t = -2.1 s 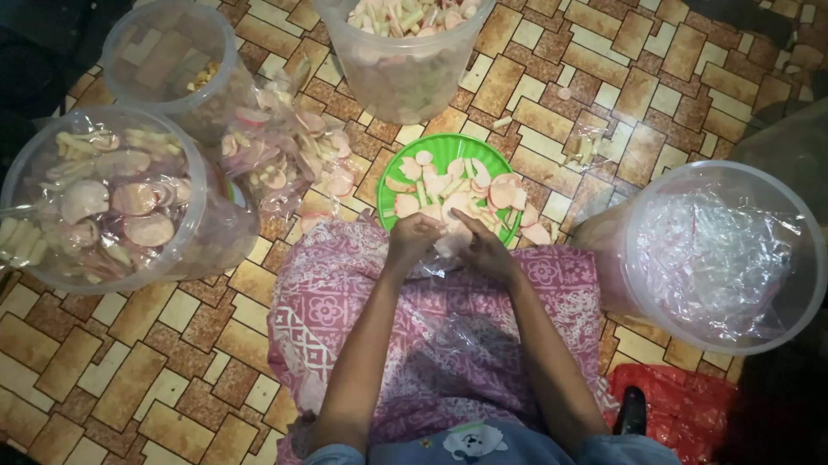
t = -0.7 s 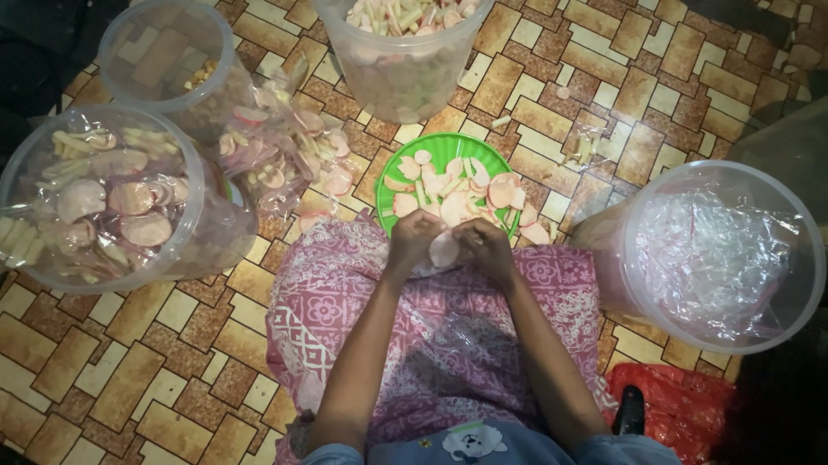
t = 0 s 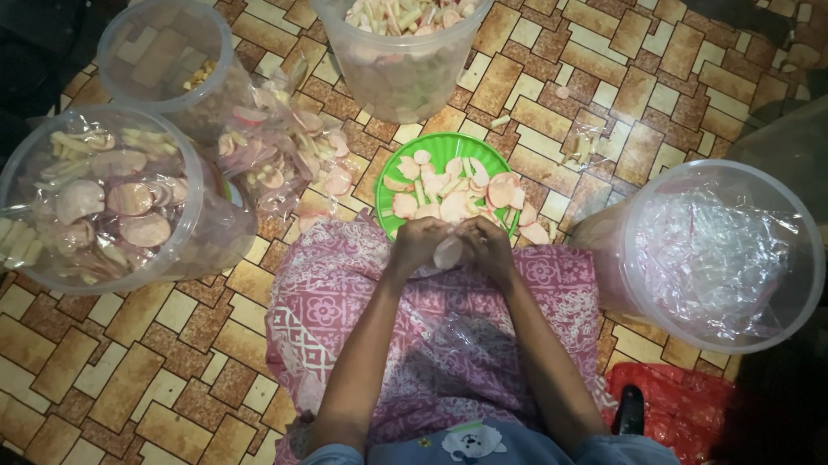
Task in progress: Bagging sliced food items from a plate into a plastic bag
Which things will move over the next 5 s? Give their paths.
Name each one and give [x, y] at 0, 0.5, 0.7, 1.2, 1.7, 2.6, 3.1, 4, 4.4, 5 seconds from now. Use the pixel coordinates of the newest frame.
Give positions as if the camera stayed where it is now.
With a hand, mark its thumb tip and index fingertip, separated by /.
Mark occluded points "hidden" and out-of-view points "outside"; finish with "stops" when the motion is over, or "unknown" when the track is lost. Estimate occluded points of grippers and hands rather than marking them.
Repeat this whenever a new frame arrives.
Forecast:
left hand: [452, 237]/[451, 229] [453, 239]/[451, 231] [447, 228]/[447, 223] [444, 223]/[444, 217] [444, 225]/[444, 217] [447, 227]/[446, 221] [440, 225]/[442, 217] [449, 233]/[447, 229] [453, 234]/[450, 225] [443, 229]/[442, 228]
right hand: [458, 231]/[460, 226] [470, 221]/[473, 217] [469, 222]/[473, 217] [467, 225]/[473, 215] [466, 222]/[475, 210] [462, 226]/[474, 211] [462, 226]/[476, 207] [460, 235]/[458, 231] [458, 237]/[454, 234] [452, 239]/[454, 237]

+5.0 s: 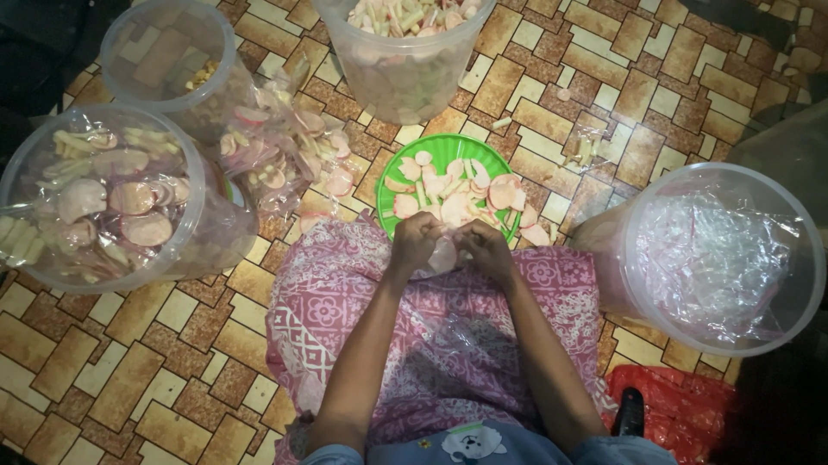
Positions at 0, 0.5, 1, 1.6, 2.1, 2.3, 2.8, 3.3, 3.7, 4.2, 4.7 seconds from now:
small clear plastic bag of pink slices: [442, 253] [442, 247] [444, 242] [443, 241] [442, 241] [445, 245] [449, 249] [448, 250] [448, 249] [451, 246] [458, 233]
left hand: [444, 231]/[443, 229] [434, 225]/[435, 224] [431, 221]/[437, 221] [429, 219]/[434, 220] [429, 218]/[433, 222] [433, 222]/[438, 226] [453, 237]/[451, 230] [450, 236]/[449, 236] [442, 227]/[443, 234] [444, 223]/[450, 224] [451, 234]/[445, 218]
right hand: [453, 240]/[455, 238] [456, 236]/[457, 232] [462, 231]/[462, 226] [466, 231]/[466, 222] [460, 233]/[460, 226] [458, 234]/[457, 224] [458, 235]/[459, 229] [458, 236]/[456, 233] [458, 234]/[458, 232] [459, 234]/[460, 230] [476, 219]/[478, 218]

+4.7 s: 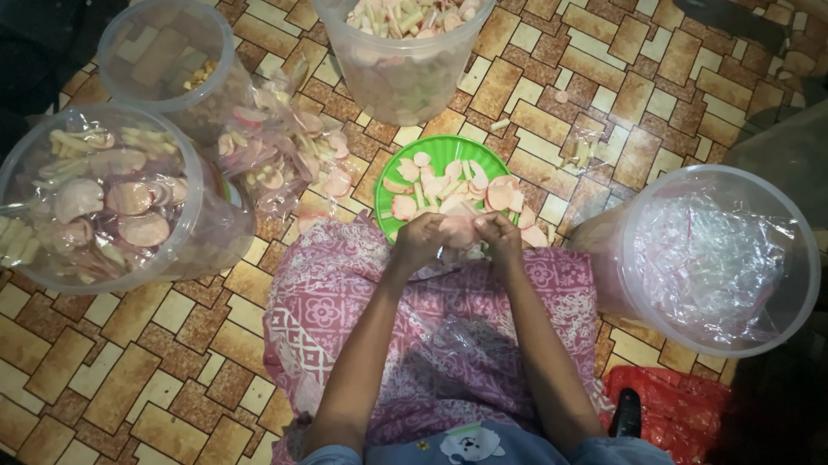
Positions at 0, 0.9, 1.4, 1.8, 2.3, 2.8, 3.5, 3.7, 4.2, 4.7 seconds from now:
small clear plastic bag of pink slices: [457, 234] [458, 229] [444, 252] [442, 253] [440, 248] [441, 243] stops
left hand: [449, 235]/[444, 219] [448, 232]/[440, 217] [447, 228]/[445, 223] [442, 232]/[443, 229] [433, 226]/[434, 226] stops
right hand: [474, 220]/[476, 219] [480, 218]/[480, 216] [459, 237]/[457, 233] [458, 238]/[455, 234] [461, 234]/[459, 229] [466, 228]/[467, 223] stops

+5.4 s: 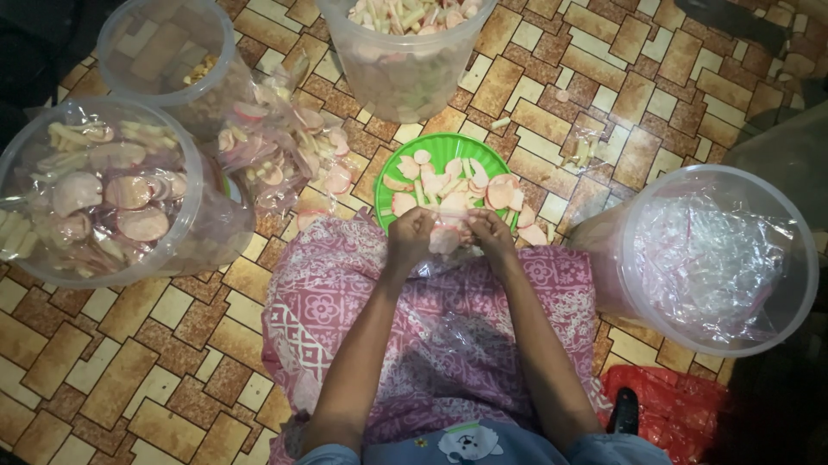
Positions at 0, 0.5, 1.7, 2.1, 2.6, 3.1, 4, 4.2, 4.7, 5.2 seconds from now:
small clear plastic bag of pink slices: [445, 238] [435, 239] [307, 109] stops
left hand: [432, 218]/[436, 220] [432, 220]/[432, 223] [415, 219]/[415, 205] [425, 227]/[425, 221] [425, 232]/[426, 226] stops

